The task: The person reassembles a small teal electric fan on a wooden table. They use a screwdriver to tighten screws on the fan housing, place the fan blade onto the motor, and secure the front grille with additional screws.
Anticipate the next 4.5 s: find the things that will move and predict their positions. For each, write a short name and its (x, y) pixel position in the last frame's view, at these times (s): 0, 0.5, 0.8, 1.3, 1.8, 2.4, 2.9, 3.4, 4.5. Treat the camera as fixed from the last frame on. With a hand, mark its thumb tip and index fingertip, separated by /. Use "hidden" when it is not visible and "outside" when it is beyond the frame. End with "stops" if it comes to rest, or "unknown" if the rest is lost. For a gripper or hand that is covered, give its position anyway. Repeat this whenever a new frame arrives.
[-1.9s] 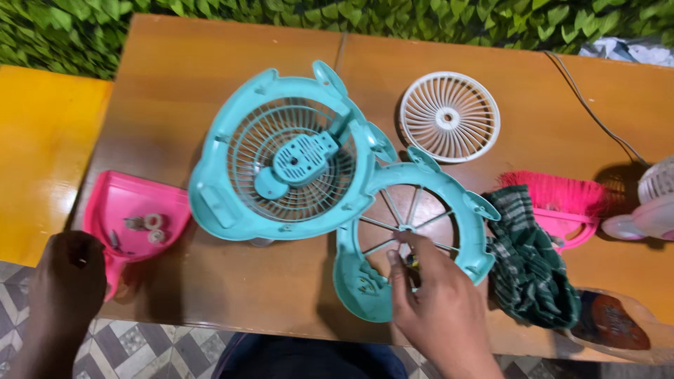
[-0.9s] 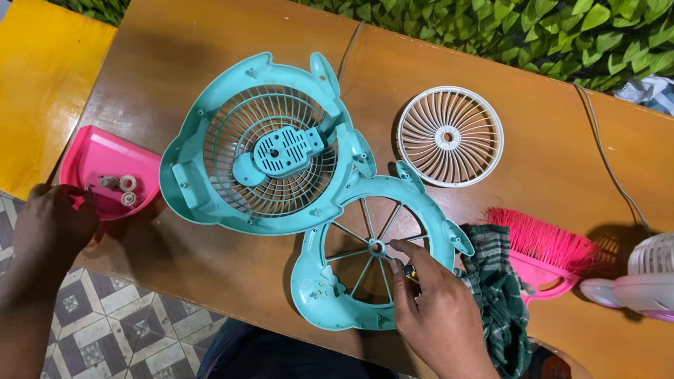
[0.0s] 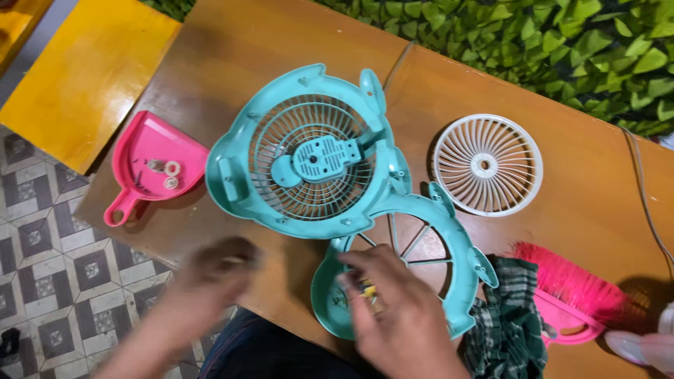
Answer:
yellow and black screwdriver: (369, 292) (312, 285) (312, 287) (347, 157) (322, 153) (321, 161) (321, 168) (408, 101) (331, 157)
left hand: (242, 273)/(252, 261) (294, 272)/(298, 272) (300, 275)/(304, 276) (251, 220)/(260, 230) (251, 213)/(262, 225) (257, 204)/(263, 220) (255, 200)/(264, 214) (267, 197)/(269, 216) (272, 198)/(273, 221)
right hand: (346, 284)/(349, 259) (316, 299)/(306, 263) (319, 292)/(312, 262) (335, 168)/(338, 169) (324, 173)/(329, 167) (324, 188)/(328, 167) (330, 182)/(331, 166) (383, 106)/(401, 120) (323, 160)/(341, 155)

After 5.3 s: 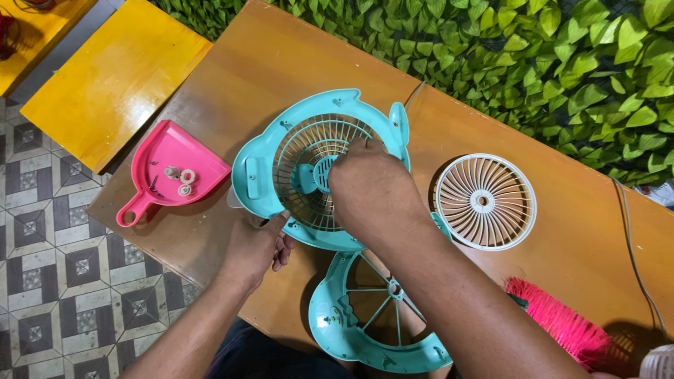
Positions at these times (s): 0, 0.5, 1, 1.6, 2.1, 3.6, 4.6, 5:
yellow and black screwdriver: hidden hidden hidden hidden hidden (466, 227) (491, 264) (326, 246)
left hand: (287, 213)/(284, 231) (286, 211)/(285, 235) (289, 212)/(287, 233) (287, 211)/(287, 230) (287, 213)/(288, 228) (203, 201)/(212, 213) (166, 189)/(171, 192) (298, 235)/(299, 241)
right hand: (353, 197)/(354, 184) (337, 189)/(345, 182) (343, 191)/(346, 183) (342, 187)/(346, 178) (328, 192)/(330, 181) (448, 224)/(452, 227) (474, 254)/(468, 254) (311, 253)/(321, 237)

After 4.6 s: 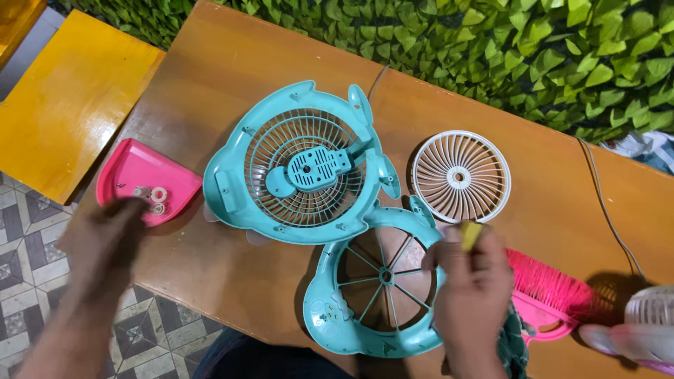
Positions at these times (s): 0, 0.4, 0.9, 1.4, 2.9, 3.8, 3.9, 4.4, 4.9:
yellow and black screwdriver: (468, 234) (307, 238) (316, 144) (308, 143) (345, 119) (341, 118) (341, 117) (334, 120) hidden
left hand: (142, 204)/(147, 207) (281, 233)/(283, 238) (232, 193)/(233, 205) (241, 199)/(239, 217) stops
right hand: (451, 226)/(446, 227) (293, 247)/(301, 230) (325, 152)/(328, 145) (328, 158)/(319, 142) (333, 118)/(351, 121) (328, 116)/(345, 122) (328, 116)/(347, 123) (320, 124)/(341, 122) (326, 138)/(328, 121)

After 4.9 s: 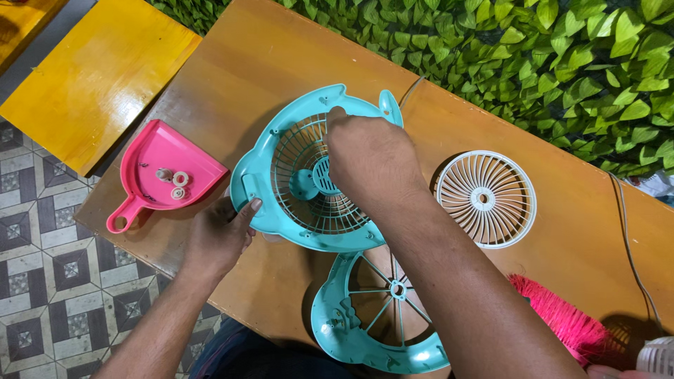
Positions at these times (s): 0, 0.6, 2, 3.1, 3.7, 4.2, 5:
right hand: (348, 150)/(352, 133) (339, 162)/(344, 149) (337, 154)/(337, 139) (328, 148)/(330, 139) (340, 149)/(347, 121) (331, 156)/(331, 125) (330, 162)/(330, 150)

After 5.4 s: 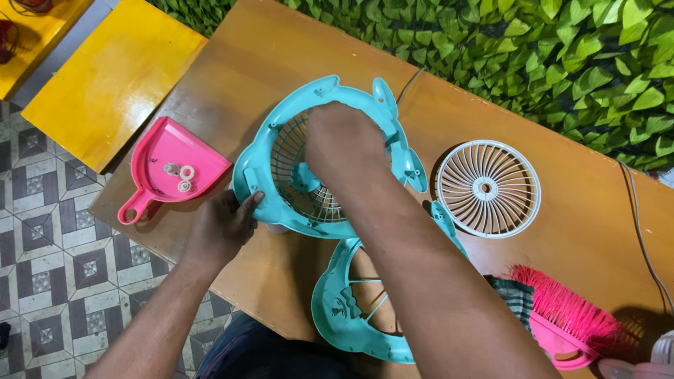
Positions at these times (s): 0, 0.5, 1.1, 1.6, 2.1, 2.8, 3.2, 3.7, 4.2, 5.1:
yellow and black screwdriver: hidden (454, 201) (465, 234) (513, 224) (357, 211) (421, 123) (421, 125) (420, 128) (416, 133) (396, 115)
left hand: (263, 194)/(255, 216) (141, 176)/(139, 172) (153, 170)/(147, 172) (153, 170)/(170, 170) (330, 201)/(330, 206) (246, 192)/(247, 215) (245, 189)/(247, 218) (248, 190)/(249, 216) (250, 187)/(248, 220) (252, 189)/(253, 217)
right hand: (321, 145)/(322, 124) (459, 194)/(454, 196) (482, 234)/(474, 234) (539, 209)/(522, 208) (345, 215)/(354, 202) (382, 158)/(377, 156) (383, 161)/(378, 162) (383, 166)/(378, 164) (382, 168)/(381, 163) (380, 119)/(399, 119)

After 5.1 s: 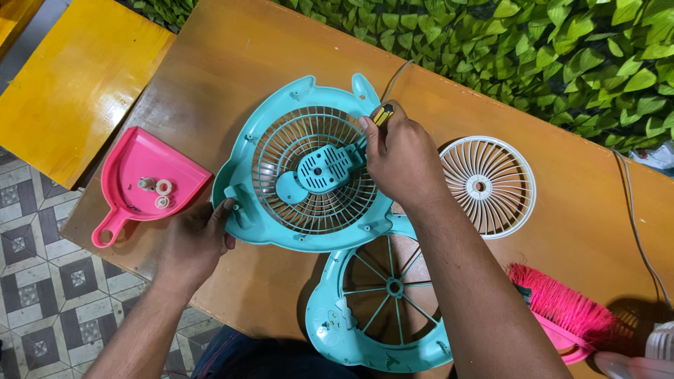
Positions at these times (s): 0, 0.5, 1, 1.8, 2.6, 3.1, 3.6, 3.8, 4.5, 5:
right hand: (363, 123)/(383, 121) (359, 126)/(381, 123) (360, 130)/(377, 129) (362, 131)/(376, 133) (358, 142)/(373, 115) (355, 159)/(362, 138) (346, 153)/(351, 141) (354, 158)/(357, 140) (359, 165)/(367, 146) (351, 166)/(359, 160)

